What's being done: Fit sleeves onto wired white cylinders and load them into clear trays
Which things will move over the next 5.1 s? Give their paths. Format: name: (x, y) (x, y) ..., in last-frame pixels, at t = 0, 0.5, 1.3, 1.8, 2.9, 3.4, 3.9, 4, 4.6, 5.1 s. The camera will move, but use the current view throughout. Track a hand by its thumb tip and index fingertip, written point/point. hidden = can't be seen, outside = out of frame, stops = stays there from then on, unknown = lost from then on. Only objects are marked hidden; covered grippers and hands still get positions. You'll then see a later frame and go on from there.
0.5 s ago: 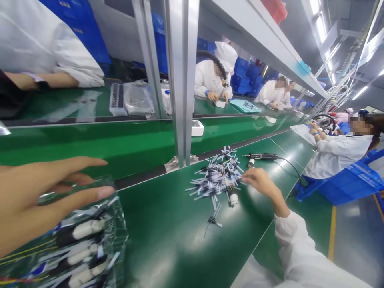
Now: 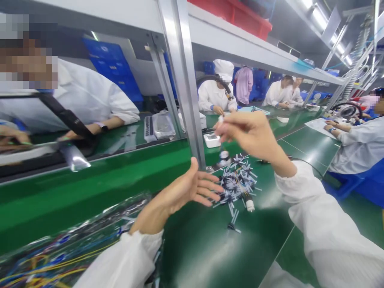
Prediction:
wired white and black cylinder: (224, 158) (137, 159) (110, 170) (110, 170) (109, 193) (125, 192) (119, 191) (117, 191) (110, 191) (119, 191)
pale grey tube sleeve: hidden hidden (249, 146) (184, 153) (160, 180) (167, 182) (157, 193) (155, 198) (146, 174) (151, 184)
left hand: (200, 154)/(217, 179) (116, 152)/(136, 147) (101, 141)/(123, 155) (104, 135)/(125, 170) (95, 158)/(115, 194) (112, 163)/(127, 194) (108, 164)/(104, 207) (108, 166)/(98, 212) (100, 157)/(111, 192) (113, 157)/(114, 194)
right hand: (219, 128)/(219, 138) (238, 162)/(230, 153) (252, 148)/(251, 149) (185, 151)/(184, 153) (133, 185)/(118, 185) (139, 177)/(129, 189) (155, 176)/(128, 191) (158, 178)/(128, 196) (125, 182)/(120, 189) (149, 177)/(120, 197)

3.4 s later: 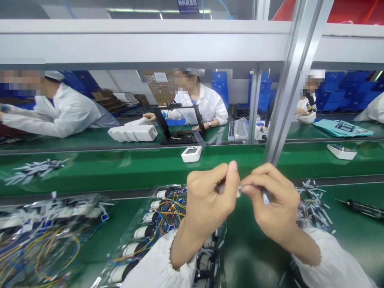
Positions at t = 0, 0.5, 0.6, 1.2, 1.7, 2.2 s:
wired white and black cylinder: (236, 190) (232, 187) (231, 187) (226, 183) (231, 186) (233, 191)
pale grey tube sleeve: (264, 196) (252, 200) (249, 204) (247, 179) (247, 189) (253, 179)
left hand: (234, 165)/(235, 192) (230, 164)/(223, 195) (230, 165)/(221, 198) (227, 157)/(225, 183) (233, 159)/(227, 186) (238, 167)/(232, 184)
right hand: (245, 181)/(239, 190) (250, 182)/(236, 190) (251, 185)/(235, 192) (234, 180)/(232, 185) (245, 180)/(230, 191) (249, 186)/(246, 179)

